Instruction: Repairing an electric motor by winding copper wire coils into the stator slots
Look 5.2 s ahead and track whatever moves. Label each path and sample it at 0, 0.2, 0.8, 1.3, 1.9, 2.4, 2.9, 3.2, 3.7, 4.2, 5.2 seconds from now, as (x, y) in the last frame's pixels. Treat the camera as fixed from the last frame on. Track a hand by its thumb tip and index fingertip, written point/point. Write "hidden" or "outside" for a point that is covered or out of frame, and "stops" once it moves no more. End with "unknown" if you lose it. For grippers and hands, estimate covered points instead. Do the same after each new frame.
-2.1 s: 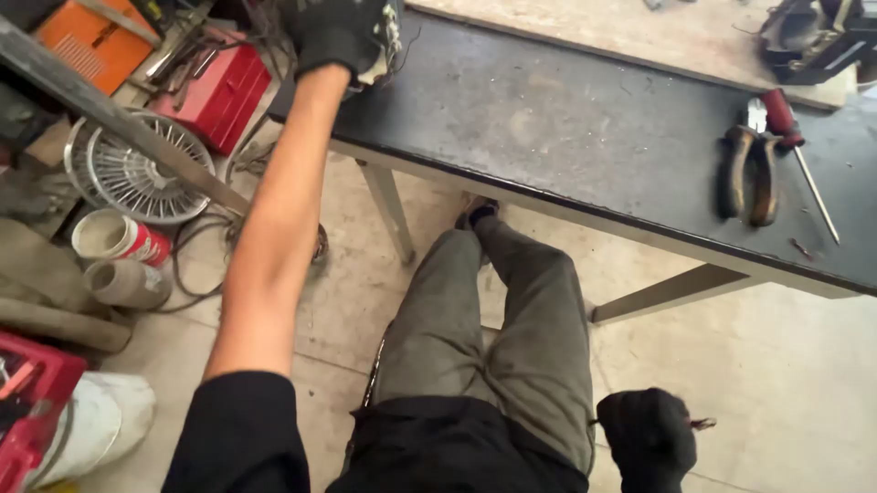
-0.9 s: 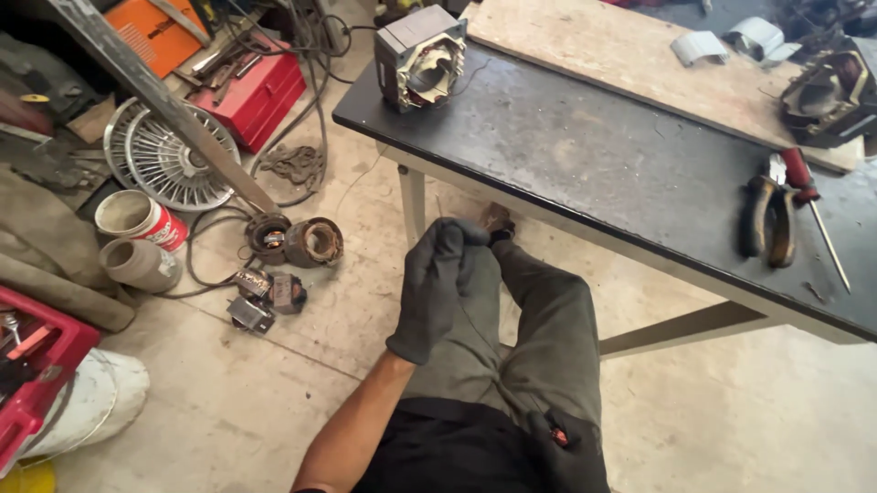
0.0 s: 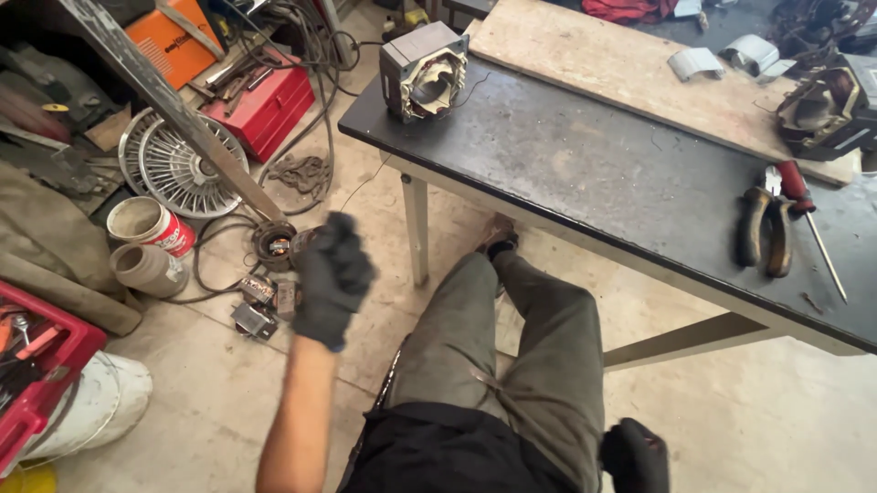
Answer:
wound copper wire bundle: (635, 444) (670, 445) (549, 331) (524, 325) (530, 345) (534, 365) (500, 344) (486, 324) (492, 325) (504, 336) (493, 342)
left hand: (335, 231)/(341, 220) (277, 242)/(304, 252) (555, 363)/(549, 345) (526, 340)/(526, 318) (525, 354)/(533, 335) (523, 370)/(530, 342) (484, 338)/(509, 326) (475, 324)/(482, 305) (482, 332)/(477, 311) (504, 337)/(505, 322) (491, 348)/(489, 328)
right hand: (608, 433)/(626, 448) (651, 459)/(650, 453) (568, 310)/(533, 334) (546, 371)/(546, 360) (570, 380)/(556, 366) (519, 351)/(516, 331) (638, 350)/(630, 331) (738, 388)/(728, 365) (563, 390)/(544, 380) (573, 381)/(555, 365) (579, 380)/(563, 383)

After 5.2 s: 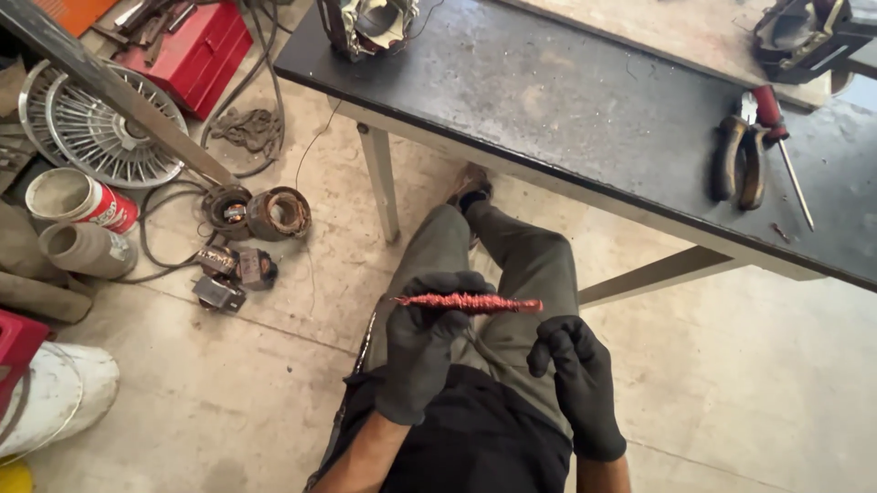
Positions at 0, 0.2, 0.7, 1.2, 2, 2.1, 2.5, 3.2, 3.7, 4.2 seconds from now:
wound copper wire bundle: (469, 303) (479, 310) (489, 311) (522, 358) (525, 367) (523, 366) (524, 347) (533, 364) (518, 321) (539, 381)
left hand: (467, 310)/(463, 288) (477, 317)/(486, 294) (494, 316)/(495, 286) (526, 356)/(544, 326) (548, 379)/(555, 360) (547, 379)/(553, 356) (526, 358)/(523, 367) (530, 370)/(533, 355) (514, 333)/(524, 319) (525, 378)/(527, 378)
right hand: (558, 329)/(543, 333) (566, 326)/(548, 331) (525, 332)/(515, 314) (641, 266)/(627, 270) (728, 226)/(704, 236) (734, 227)/(711, 241) (754, 292)/(769, 307) (783, 287)/(796, 295) (825, 338)/(824, 336) (763, 280)/(771, 288)

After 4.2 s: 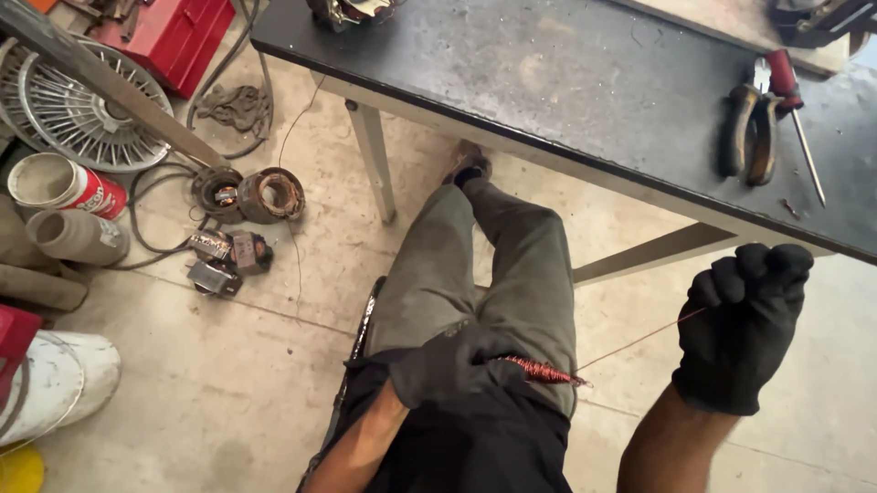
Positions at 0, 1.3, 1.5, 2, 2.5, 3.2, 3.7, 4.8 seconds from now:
wound copper wire bundle: (539, 370) (525, 307) (524, 304) (528, 313) (540, 325) (551, 336) (559, 350) (565, 362)
left hand: (525, 368)/(527, 367) (508, 318)/(525, 320) (516, 325)/(516, 305) (528, 333)/(524, 304) (526, 330)/(542, 345) (535, 340)/(545, 354) (545, 353)/(551, 366) (548, 367)/(545, 379)
right hand: (773, 261)/(781, 269) (566, 309)/(564, 303) (563, 311)/(568, 304) (564, 306)/(570, 305) (576, 311)/(583, 311) (605, 316)/(599, 280) (672, 291)/(653, 290) (847, 264)/(821, 286)

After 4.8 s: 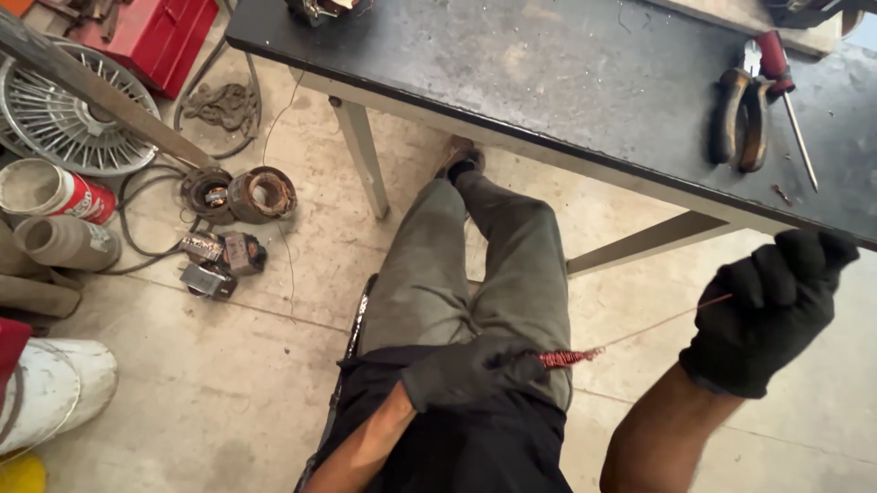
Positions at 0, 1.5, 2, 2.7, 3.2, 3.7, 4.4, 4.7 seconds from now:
wound copper wire bundle: (558, 359) (513, 325) (528, 318) (486, 281) (463, 288) (487, 309) (480, 322) (478, 324)
left hand: (541, 365)/(539, 376) (512, 304)/(528, 332) (522, 332)/(523, 304) (460, 270)/(476, 253) (445, 271)/(458, 246) (478, 287)/(496, 272) (481, 293)/(508, 285) (478, 291)/(506, 283)
right hand: (841, 252)/(815, 275) (586, 272)/(582, 260) (668, 263)/(664, 256) (636, 292)/(625, 295) (569, 316)/(564, 294) (534, 313)/(523, 309) (515, 323)/(517, 350) (512, 327)/(515, 353)

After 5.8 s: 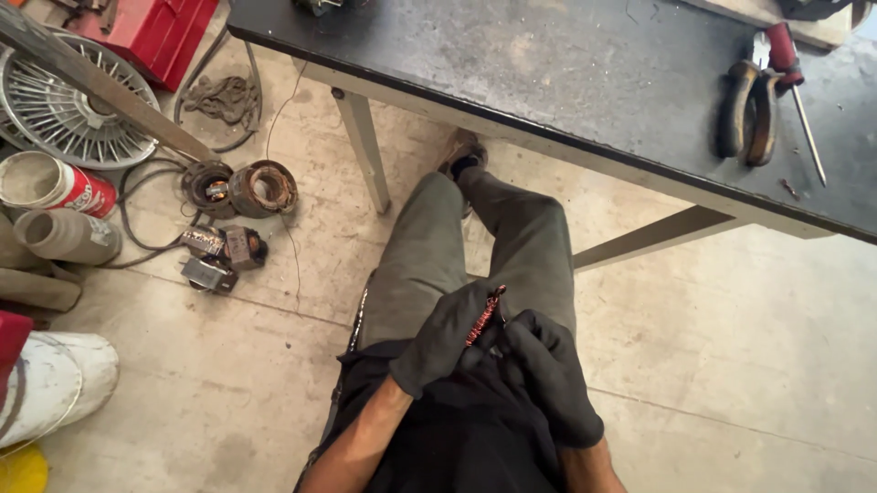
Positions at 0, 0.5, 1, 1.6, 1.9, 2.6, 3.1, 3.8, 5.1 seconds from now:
wound copper wire bundle: (482, 319) (502, 316) (493, 344) (491, 349) (502, 322) (497, 309) (510, 325) (505, 322) (486, 350)
left hand: (479, 303)/(500, 287) (496, 322)/(499, 311) (499, 356)/(519, 325) (509, 334)/(508, 345) (517, 332)/(516, 344) (515, 310)/(514, 297) (523, 327)/(512, 302) (516, 330)/(504, 302) (511, 303)/(519, 318)
right hand: (509, 322)/(519, 352) (507, 316)/(518, 342) (515, 331)/(509, 308) (534, 308)/(532, 313) (546, 311)/(544, 313) (537, 311)/(534, 297) (537, 310)/(533, 300) (531, 324)/(527, 316) (526, 332)/(512, 313)

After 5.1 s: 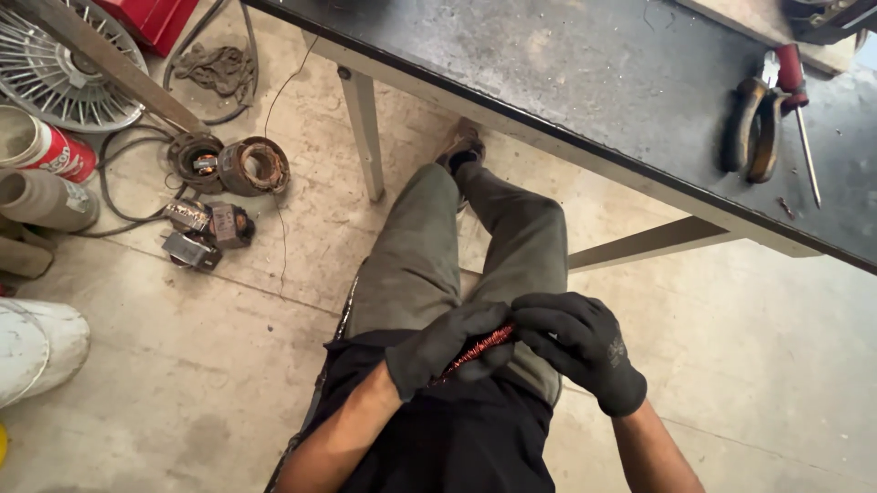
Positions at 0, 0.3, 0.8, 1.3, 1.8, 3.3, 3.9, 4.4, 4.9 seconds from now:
wound copper wire bundle: (481, 348) (486, 346) (492, 344) (508, 319) (516, 314) (518, 316) (520, 322) (528, 308) (521, 315)
left hand: (508, 302)/(514, 318) (510, 311)/(511, 327) (515, 314)/(517, 343) (530, 326)/(519, 317) (502, 309)/(514, 310) (523, 334)/(527, 292) stops
right hand: (523, 333)/(512, 313) (521, 326)/(522, 304) (538, 305)/(528, 306) (532, 291)/(528, 294) (546, 296)/(542, 284) (545, 295)/(561, 287) (552, 293)/(571, 285) (559, 293)/(555, 288) (563, 296)/(562, 290)

